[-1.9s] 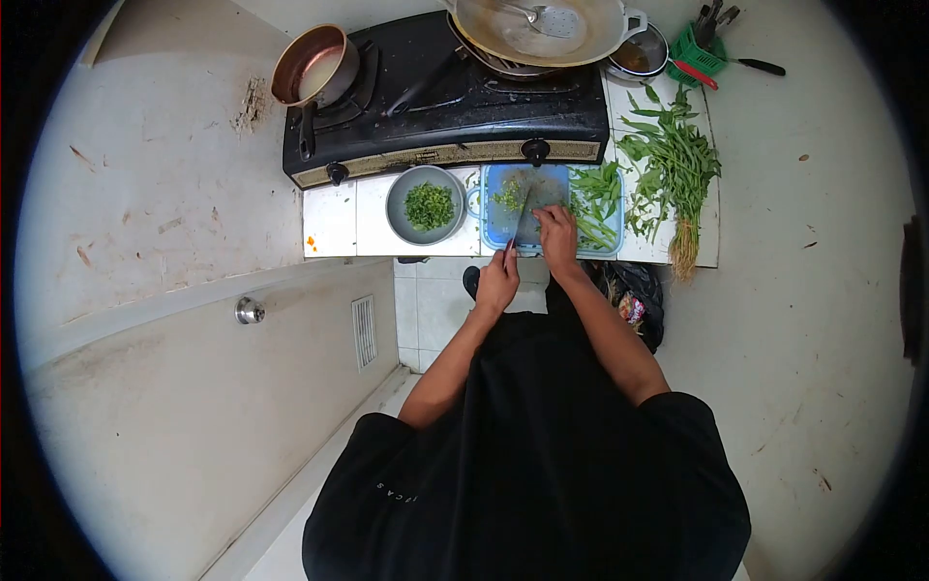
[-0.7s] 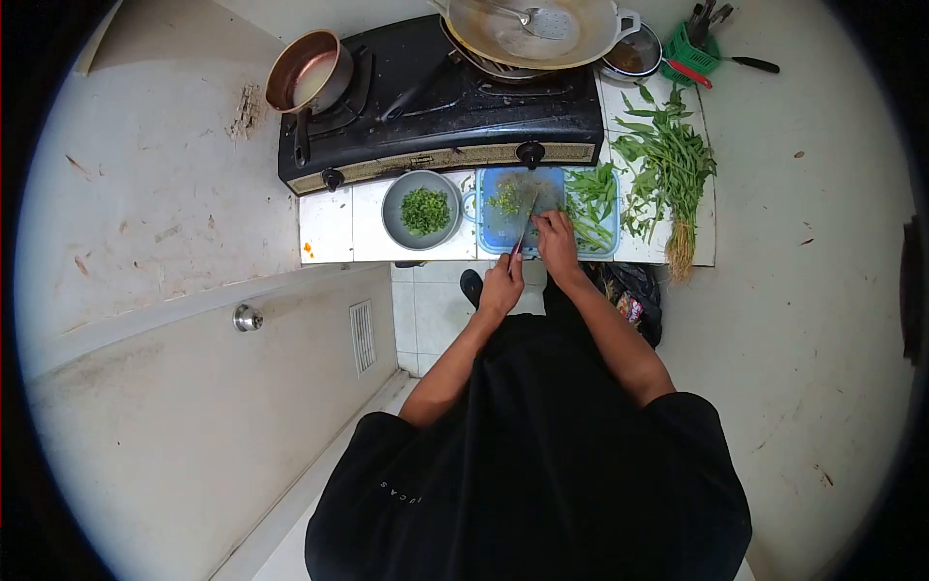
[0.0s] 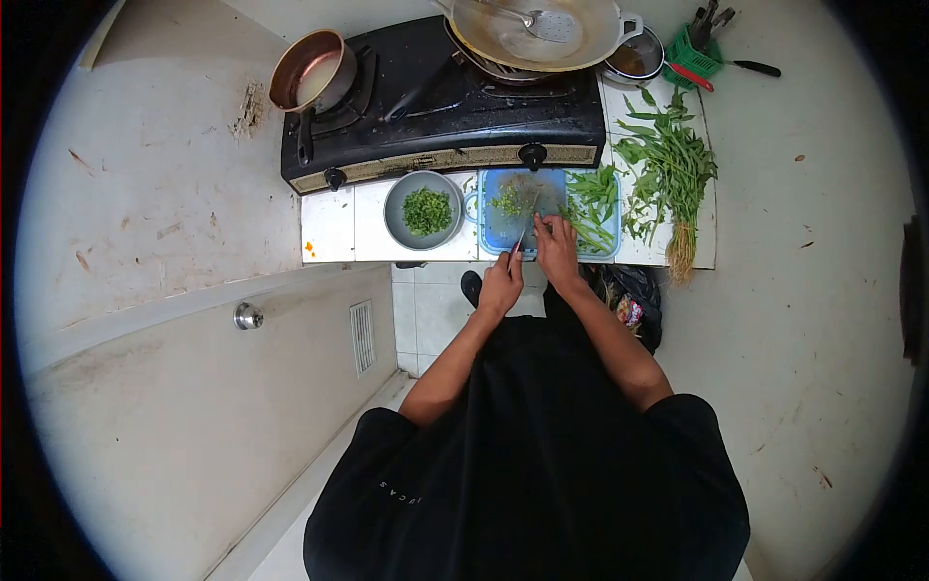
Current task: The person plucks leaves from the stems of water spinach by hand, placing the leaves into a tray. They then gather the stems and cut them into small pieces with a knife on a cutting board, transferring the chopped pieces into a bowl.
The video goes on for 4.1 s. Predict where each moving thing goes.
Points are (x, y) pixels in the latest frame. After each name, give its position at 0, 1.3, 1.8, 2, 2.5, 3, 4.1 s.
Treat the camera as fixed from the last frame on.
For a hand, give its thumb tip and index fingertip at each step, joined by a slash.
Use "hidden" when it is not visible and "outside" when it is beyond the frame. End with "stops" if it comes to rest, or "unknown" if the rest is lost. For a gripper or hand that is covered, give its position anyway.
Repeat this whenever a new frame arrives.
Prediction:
kitchen knife with red handle: (524, 234) (530, 232) (533, 234) (535, 225) (535, 232) (537, 225) (506, 217)
left hand: (518, 252)/(512, 255) (521, 255)/(515, 257) (529, 261)/(525, 264) (535, 252)/(531, 257) (535, 255)/(532, 261) (537, 249)/(531, 255) (495, 237)/(491, 243)
right hand: (537, 230)/(536, 211) (539, 233)/(542, 216) (542, 229)/(540, 216) (547, 216)/(543, 211) (549, 217)/(542, 212) (544, 222)/(542, 211) (593, 233)/(593, 223)

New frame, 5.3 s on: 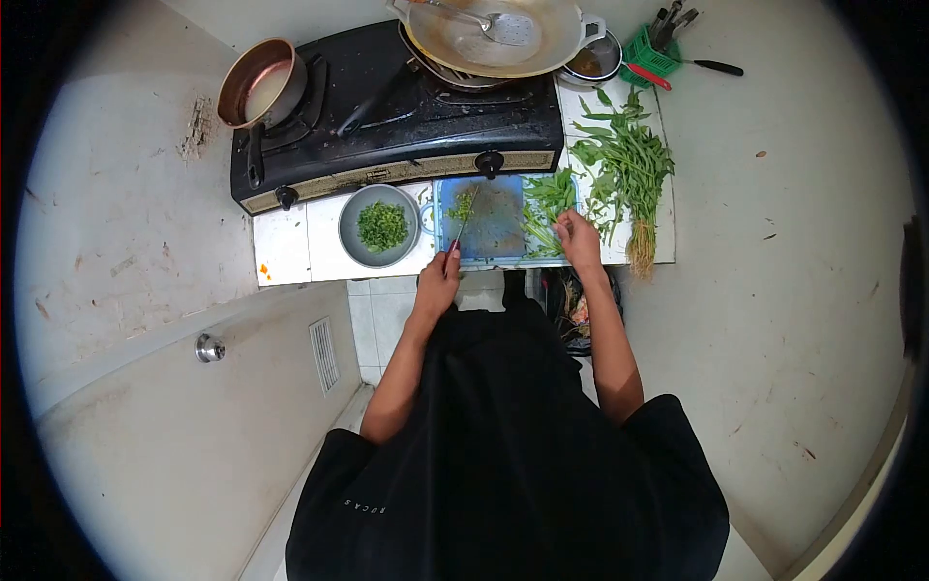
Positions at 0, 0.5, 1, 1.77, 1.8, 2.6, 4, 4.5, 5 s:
water spinach stem: hidden hidden hidden hidden hidden (549, 210) (522, 214) (504, 221) (499, 226)
left hand: (456, 249)/(452, 259) (455, 248)/(450, 259) (458, 248)/(453, 257) (456, 254)/(452, 264) (456, 254)/(452, 264) (455, 253)/(450, 264) (446, 251)/(437, 258) (446, 238)/(438, 246) (445, 252)/(440, 257)
right hand: (558, 222)/(563, 218) (557, 226)/(561, 220) (558, 222)/(565, 211) (551, 232)/(551, 224) (552, 232)/(551, 223) (553, 219)/(543, 211) (527, 230)/(527, 218) (517, 235)/(514, 222) (506, 230)/(503, 223)

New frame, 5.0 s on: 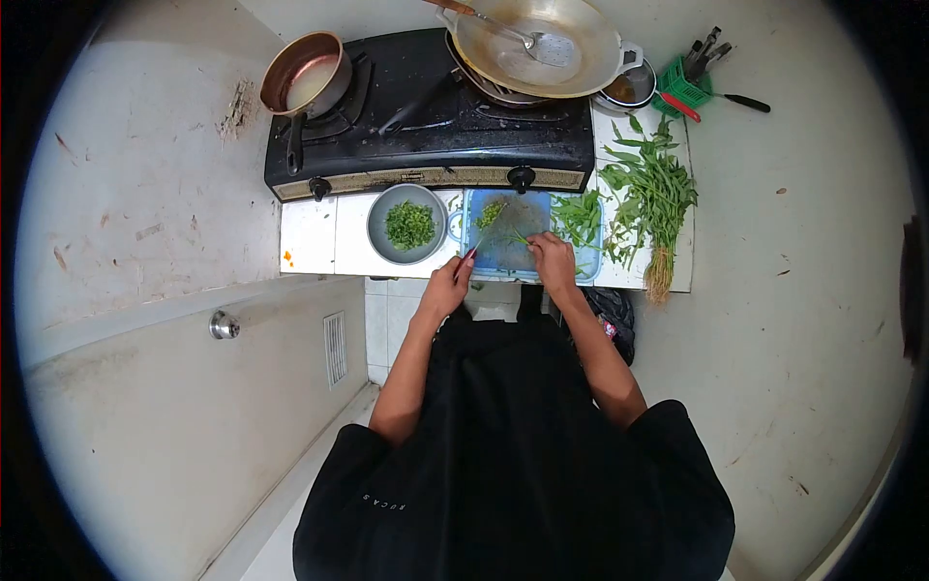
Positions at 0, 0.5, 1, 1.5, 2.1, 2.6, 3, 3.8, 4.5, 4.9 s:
kitchen knife with red handle: (485, 235) (483, 240) (495, 250) (498, 259) (489, 255) (500, 263) (499, 259) (486, 244) (496, 245) (500, 235)
water spinach stem: (524, 240) (524, 246) (523, 250) (522, 247) (519, 249) (518, 247) (515, 241) (507, 228) stops
left hand: (470, 259)/(464, 264) (469, 262)/(463, 268) (481, 270)/(475, 278) (484, 281)/(476, 286) (479, 277)/(470, 287) (490, 283)/(483, 290) (488, 280)/(482, 284) (477, 264)/(471, 274) (487, 267)/(478, 274) (490, 261)/(480, 267)
right hand: (531, 244)/(529, 237) (540, 246)/(534, 240) (538, 252)/(529, 246) (541, 254)/(526, 244) (537, 255)/(522, 248) (523, 250)/(522, 241) (520, 246)/(519, 239) (513, 229)/(511, 226) stops

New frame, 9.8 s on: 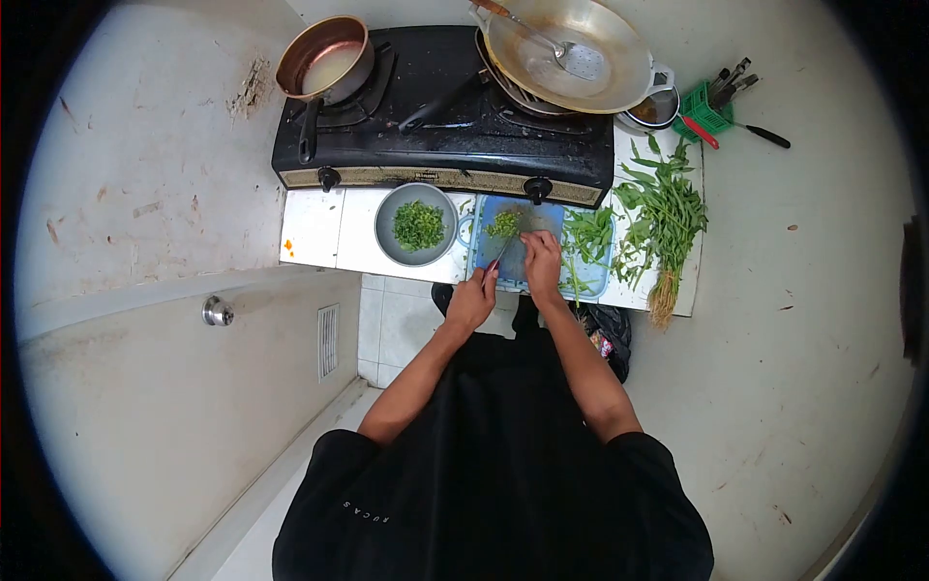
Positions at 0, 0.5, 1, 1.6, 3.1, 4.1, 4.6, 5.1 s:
left hand: (494, 270)/(484, 274) (506, 260)/(496, 264) (497, 268)/(488, 274) (501, 268)/(491, 273) (511, 263)/(501, 265) (507, 268)/(497, 272) (503, 270)/(492, 273) (503, 277)/(494, 281)

